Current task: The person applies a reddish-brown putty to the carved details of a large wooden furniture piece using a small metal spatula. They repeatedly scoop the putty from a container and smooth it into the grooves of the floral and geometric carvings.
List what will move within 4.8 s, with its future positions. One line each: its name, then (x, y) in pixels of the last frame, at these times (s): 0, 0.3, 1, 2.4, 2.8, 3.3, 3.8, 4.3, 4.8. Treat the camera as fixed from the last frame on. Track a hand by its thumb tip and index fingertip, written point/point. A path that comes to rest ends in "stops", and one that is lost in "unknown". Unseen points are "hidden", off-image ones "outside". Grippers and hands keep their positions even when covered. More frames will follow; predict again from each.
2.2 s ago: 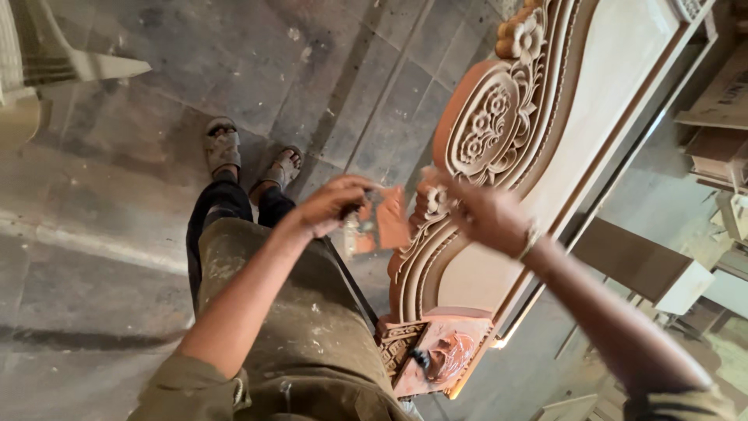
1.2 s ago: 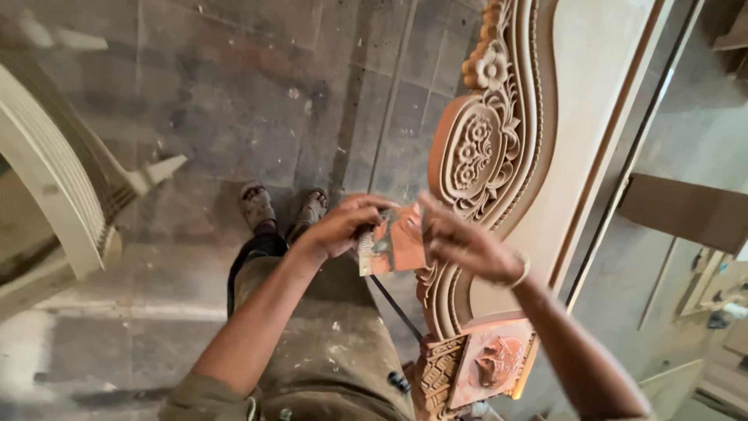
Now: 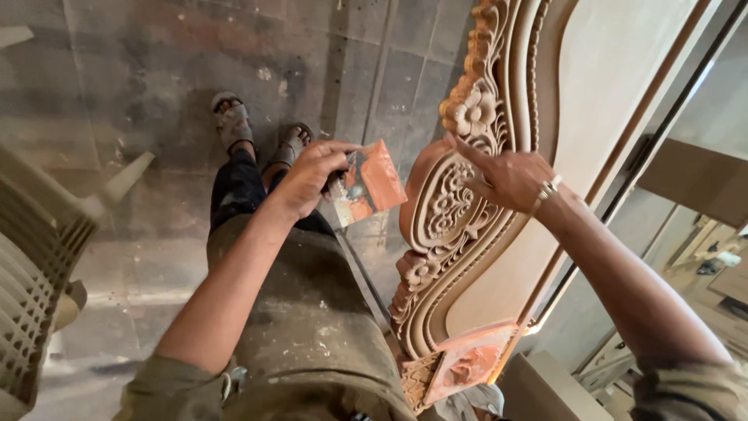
small metal spatula coated with reddish putty: (367, 185) (367, 181) (371, 167) (374, 174) (363, 178) (352, 177) (366, 182) (438, 241) (600, 287)
left hand: (346, 158)/(364, 152) (346, 156)/(365, 151) (354, 142)/(374, 138) (351, 152)/(367, 143) (342, 158)/(360, 152) (330, 152)/(349, 147) (345, 156)/(360, 152) (431, 208)/(452, 201) (624, 247)/(654, 249)
right hand: (464, 181)/(461, 138) (462, 163)/(448, 133) (467, 169)/(463, 138) (469, 157)/(448, 128) (477, 167)/(453, 139) (480, 174)/(470, 144) (487, 170)/(476, 138) (535, 295)/(515, 257) outside/(703, 328)

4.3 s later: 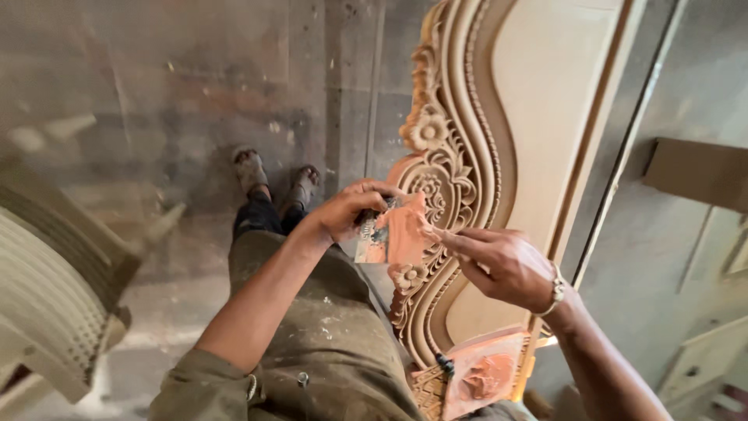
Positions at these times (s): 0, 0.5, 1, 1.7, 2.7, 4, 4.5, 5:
small metal spatula coated with reddish putty: (393, 232) (490, 236) (501, 76) (372, 36) (368, 130) (337, 98) (337, 88) (338, 88)
left hand: (383, 205)/(401, 198) (494, 201)/(527, 203) (541, 32)/(556, 59) (422, 28)/(419, 80) (385, 113)/(385, 130) (350, 90)/(353, 104) (349, 79)/(355, 94) (349, 80)/(353, 96)
right hand: (460, 257)/(430, 225) (606, 308)/(562, 253) (637, 188)/(637, 96) (363, 131)/(487, 89) (342, 182)/(366, 164) (379, 141)/(396, 163) (381, 125)/(403, 146) (388, 136)/(406, 163)

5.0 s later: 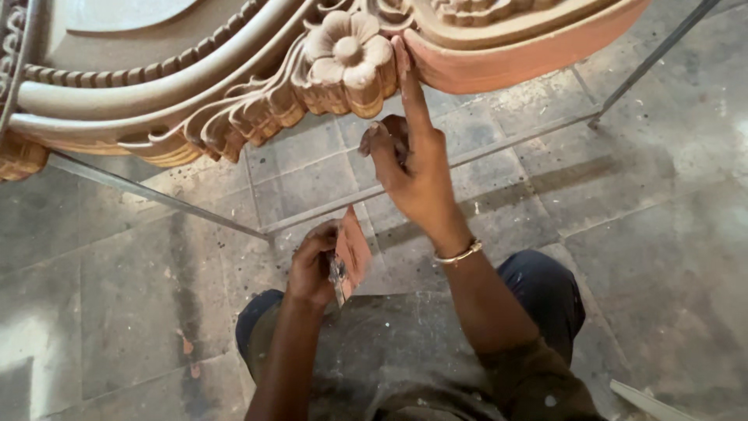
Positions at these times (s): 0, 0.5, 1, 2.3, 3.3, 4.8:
small metal spatula coated with reddish putty: (349, 255) (380, 282) (374, 247) (409, 239) (395, 236) (394, 271)
left hand: (330, 243)/(350, 227) (359, 255)/(376, 241) (360, 234)/(378, 215) (385, 227)/(402, 217) (366, 225)/(384, 208) (376, 240)/(393, 224)
right hand: (376, 136)/(411, 65) (413, 294)/(369, 247) (448, 292)/(406, 251) (479, 191)/(416, 141) (485, 105)/(589, 56) (431, 282)/(397, 229)

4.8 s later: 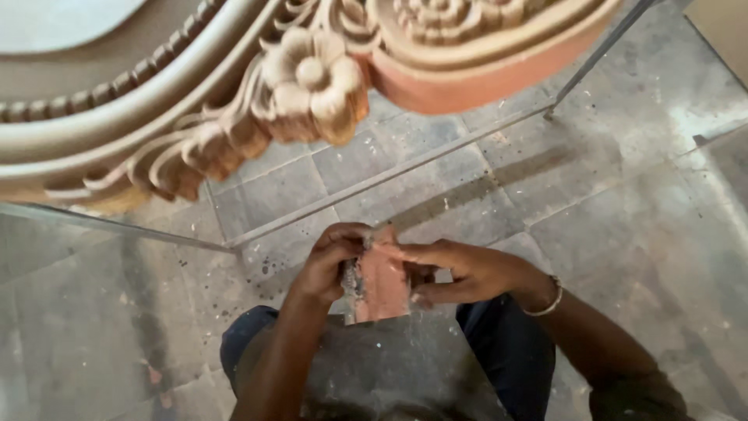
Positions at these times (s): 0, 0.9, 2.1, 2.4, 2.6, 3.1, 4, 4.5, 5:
small metal spatula coated with reddish putty: (378, 281) (260, 148) (57, 124) (80, 131) (104, 132) (193, 222) (113, 113) (151, 62) (112, 98)
left hand: (356, 251)/(372, 233) (159, 27)/(300, 19) (53, 68)/(135, 80) (65, 76)/(143, 90) (103, 77)/(185, 96) (195, 135)/(246, 154) (135, 66)/(182, 91) (183, 27)/(230, 47) (132, 61)/(177, 84)
right hand: (419, 295)/(382, 245) (639, 277)/(576, 49) (326, 9)/(357, 34) outside outside (383, 109)/outside outside (358, 99)/(394, 93) (330, 33)/(379, 35)

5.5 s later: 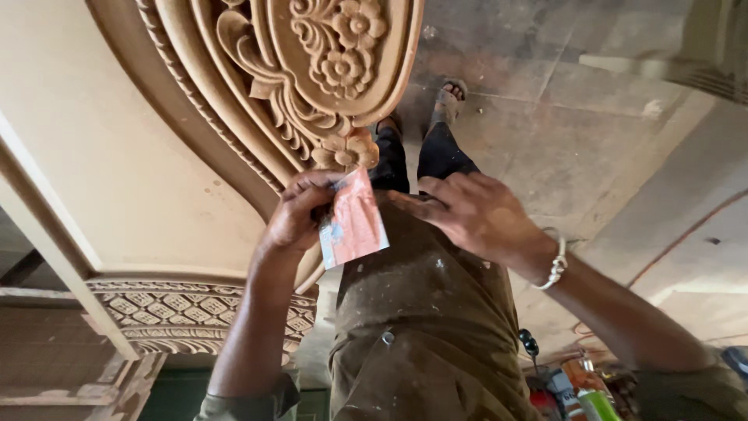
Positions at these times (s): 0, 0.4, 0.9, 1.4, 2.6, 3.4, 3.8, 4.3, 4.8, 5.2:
small metal spatula coated with reddish putty: (353, 220) (372, 210) (361, 223) (345, 217) (324, 208) (312, 212) (310, 213) (307, 220) (338, 239) (329, 218)
left hand: (332, 199)/(354, 184) (343, 183)/(356, 166) (332, 198)/(349, 181) (317, 194)/(336, 182) (298, 183)/(319, 167) (286, 187)/(309, 173) (283, 192)/(300, 176) (281, 197)/(301, 182) (316, 212)/(337, 201) (300, 210)/(316, 193)
right hand: (431, 200)/(385, 192) (446, 233)/(411, 223) (400, 187)/(395, 142) (383, 182)/(378, 143) (383, 189)/(387, 140) (391, 193)/(387, 145) (377, 192)/(383, 138) (381, 192)/(381, 142) (421, 246)/(406, 227) (426, 232)/(411, 207)

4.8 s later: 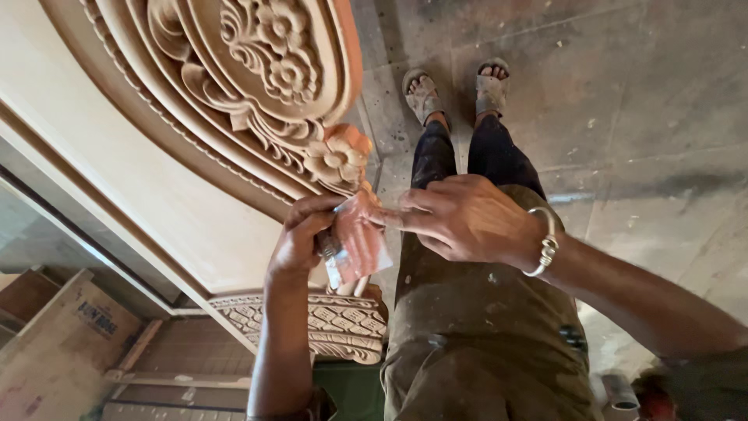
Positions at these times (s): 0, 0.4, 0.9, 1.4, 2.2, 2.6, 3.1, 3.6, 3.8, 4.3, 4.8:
small metal spatula coated with reddish putty: (354, 242) (343, 223) (320, 246) (313, 261) (298, 261) (305, 253) (304, 254) (296, 250) (299, 253) (330, 265) (349, 250)
left hand: (327, 220)/(345, 204) (312, 221)/(323, 201) (290, 236)/(308, 215) (284, 249)/(302, 227) (274, 246)/(290, 229) (279, 240)/(295, 221) (281, 239)/(296, 220) (273, 235)/(289, 221) (272, 238)/(290, 225) (305, 243)/(318, 226) (323, 235)/(334, 224)
right hand: (422, 238)/(383, 222) (422, 221)/(400, 197) (341, 211)/(359, 162) (353, 219)/(367, 160) (333, 204)/(382, 140) (363, 198)/(371, 143) (357, 209)/(377, 151) (358, 217)/(390, 155) (347, 221)/(383, 156) (384, 269)/(358, 241) (421, 278)/(383, 276)

